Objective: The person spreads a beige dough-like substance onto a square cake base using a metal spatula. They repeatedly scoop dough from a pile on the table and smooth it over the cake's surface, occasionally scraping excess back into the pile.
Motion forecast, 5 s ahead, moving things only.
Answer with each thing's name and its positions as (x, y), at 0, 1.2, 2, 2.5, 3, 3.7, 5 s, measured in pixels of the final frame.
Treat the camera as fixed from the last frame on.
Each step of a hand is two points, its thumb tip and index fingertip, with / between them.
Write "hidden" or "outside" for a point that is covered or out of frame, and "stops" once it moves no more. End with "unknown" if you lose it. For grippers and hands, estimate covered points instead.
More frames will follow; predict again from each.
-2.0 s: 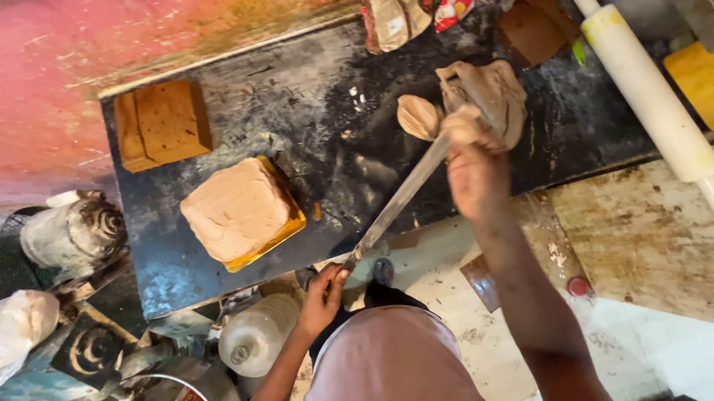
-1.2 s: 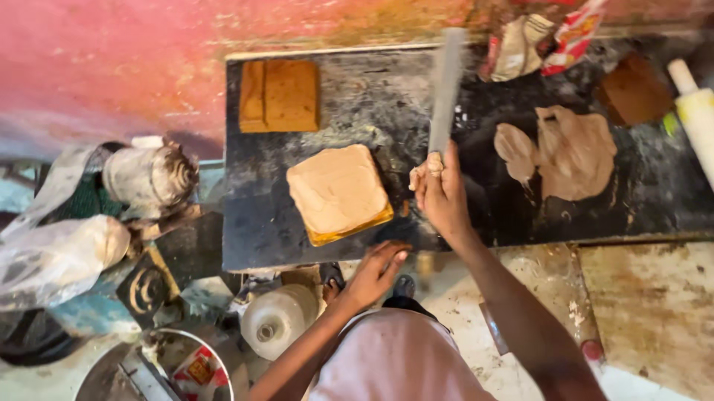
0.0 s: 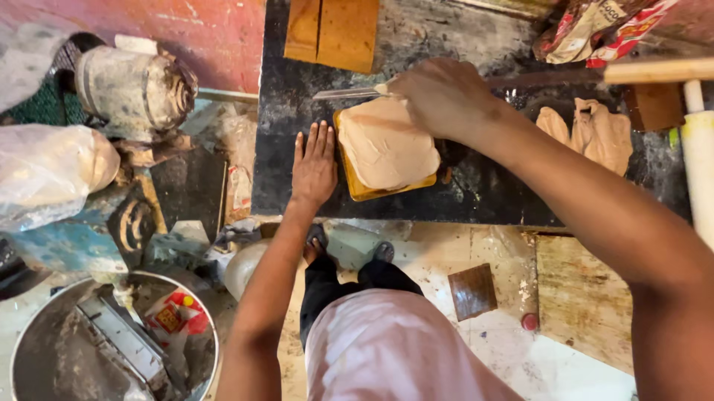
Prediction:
long metal spatula with wooden handle: (535, 78) (469, 105) (477, 82) (427, 66) (429, 61) (460, 145) (558, 219)
left hand: (330, 161)/(328, 130) (346, 213)/(342, 199) (348, 207)/(345, 195) (346, 206)/(345, 195) (347, 206)/(345, 195) (351, 204)/(348, 194) (274, 145)/(280, 146)
right hand: (419, 99)/(401, 100) (386, 165)/(394, 166) (395, 156)/(397, 150) (366, 137)/(373, 136) (367, 123)/(377, 121) (390, 191)/(398, 187) (555, 216)/(557, 198)

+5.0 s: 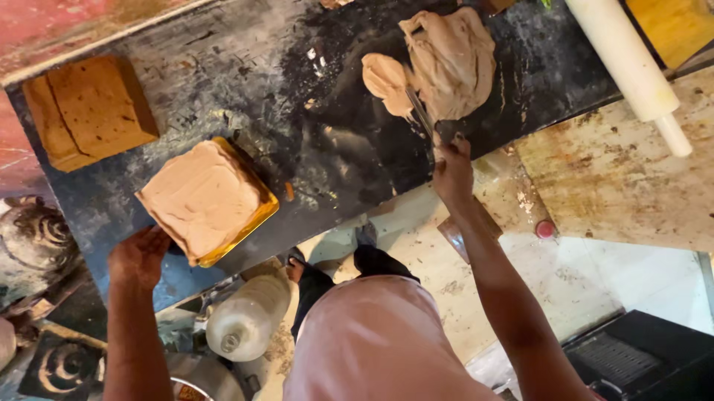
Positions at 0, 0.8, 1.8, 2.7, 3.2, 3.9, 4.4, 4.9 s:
long metal spatula with wooden handle: (448, 162) (314, 152) (187, 156) (185, 154) (253, 160) (409, 175) (460, 241) (441, 215)
frosted square cake on gold board: (206, 202) (206, 202) (206, 202) (206, 202) (206, 202) (206, 202) (221, 175) (230, 182)
left hand: (134, 230)/(150, 222) (172, 253)/(167, 239) (161, 256)/(155, 242) (163, 262)/(159, 249) (163, 268)/(159, 257) (152, 223)/(152, 222) (152, 154)/(149, 161) (168, 162)/(147, 167)
right hand: (444, 160)/(437, 140) (250, 230)/(242, 232) (168, 226)/(177, 217) (187, 247)/(190, 235) (252, 234)/(252, 220) (408, 183)/(384, 165) (447, 246)/(445, 233) (432, 213)/(431, 203)

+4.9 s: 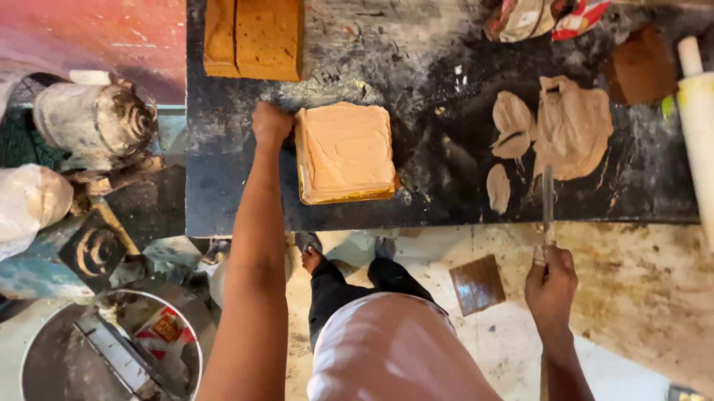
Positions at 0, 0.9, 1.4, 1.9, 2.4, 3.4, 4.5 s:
long metal spatula with wooden handle: (549, 262) (531, 224) (535, 229) (417, 144) (480, 237) (558, 249) (380, 108)
left hand: (291, 113)/(271, 109) (292, 261)/(296, 262) (294, 267)/(265, 266) (285, 235)/(315, 218) (251, 159)/(262, 154) (301, 221)/(265, 192) (313, 208)/(285, 175)
right hand: (540, 256)/(541, 247) (522, 231)/(522, 211) (524, 215)/(523, 182) (390, 106)/(382, 103) (476, 190)/(472, 176) (545, 222)/(544, 209) (321, 151)/(324, 147)

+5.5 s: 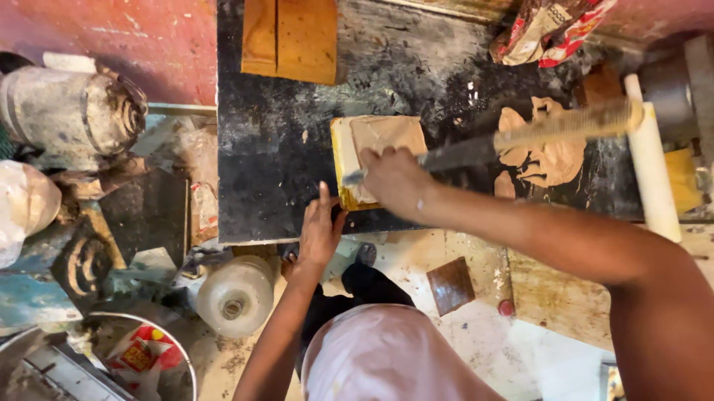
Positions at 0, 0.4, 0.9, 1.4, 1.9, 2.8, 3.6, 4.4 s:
long metal spatula with wooden handle: (469, 153) (524, 243) (563, 221) (537, 213) (494, 111) (473, 156) (533, 246) (563, 243)
left hand: (343, 214)/(319, 182) (343, 217)/(312, 186) (329, 217)/(293, 185) (334, 214)/(289, 176) (340, 206)/(300, 167) (337, 206)/(305, 164) (333, 211)/(291, 168) (326, 206)/(280, 161)
right hand: (387, 186)/(388, 180) (476, 228)/(468, 216) (557, 208)/(560, 196) (508, 212)/(495, 196) (392, 172)/(394, 172) (388, 192)/(392, 185) (505, 215)/(505, 201) (535, 230)/(520, 218)

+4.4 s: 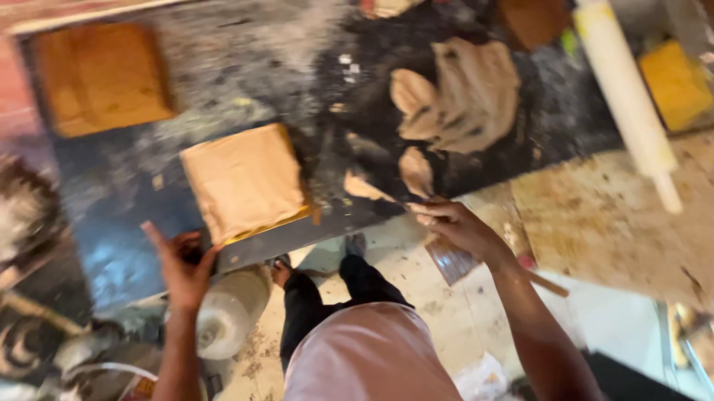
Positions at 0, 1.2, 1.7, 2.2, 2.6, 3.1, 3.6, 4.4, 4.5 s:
long metal spatula with wooden handle: (457, 231) (276, 157) (250, 119) (247, 66) (275, 124) (250, 156) (373, 150) (464, 251) (462, 249)
left hand: (215, 248)/(140, 225) (220, 237)/(158, 212) (220, 235)/(162, 209) (219, 233)/(161, 209) (216, 236)/(160, 217) (226, 241)/(151, 239) (224, 253)/(142, 256) (187, 257)/(215, 236) (185, 255)/(217, 233)
right hand: (423, 224)/(413, 212) (222, 215)/(225, 206) (197, 182)/(202, 171) (198, 137)/(203, 131) (213, 215)/(219, 213) (239, 238)/(242, 225) (337, 229)/(339, 216) (459, 240)/(459, 235) (459, 264)/(454, 250)

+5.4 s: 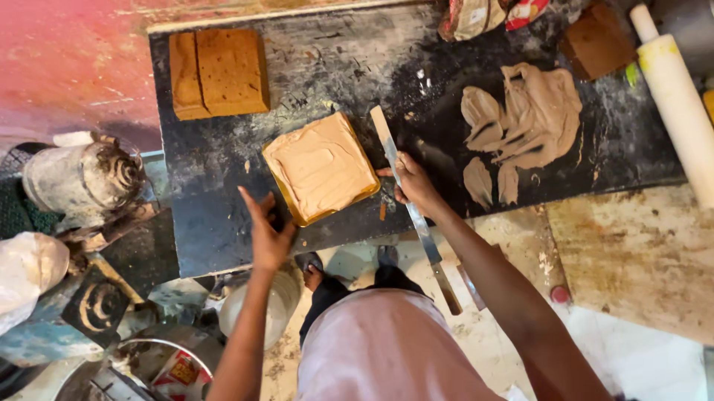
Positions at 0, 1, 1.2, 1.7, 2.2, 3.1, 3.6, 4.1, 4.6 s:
long metal spatula with wooden handle: (415, 212) (411, 224) (451, 211) (505, 246) (513, 241) (514, 210) (512, 215) (487, 223) (539, 206)
left hand: (292, 222)/(237, 193) (296, 221)/(242, 198) (295, 230)/(235, 206) (264, 217)/(220, 209) (262, 215)/(223, 206) (265, 207)/(229, 195) (271, 206)/(234, 191) (273, 207)/(234, 192) (276, 207)/(241, 191)
right hand: (397, 159)/(390, 153) (402, 170)/(393, 165) (446, 202)/(440, 181) (500, 241)/(507, 223) (508, 223)/(513, 204) (513, 221)/(518, 191) (499, 214)/(497, 189) (496, 205)/(487, 184) (510, 193)/(508, 189)

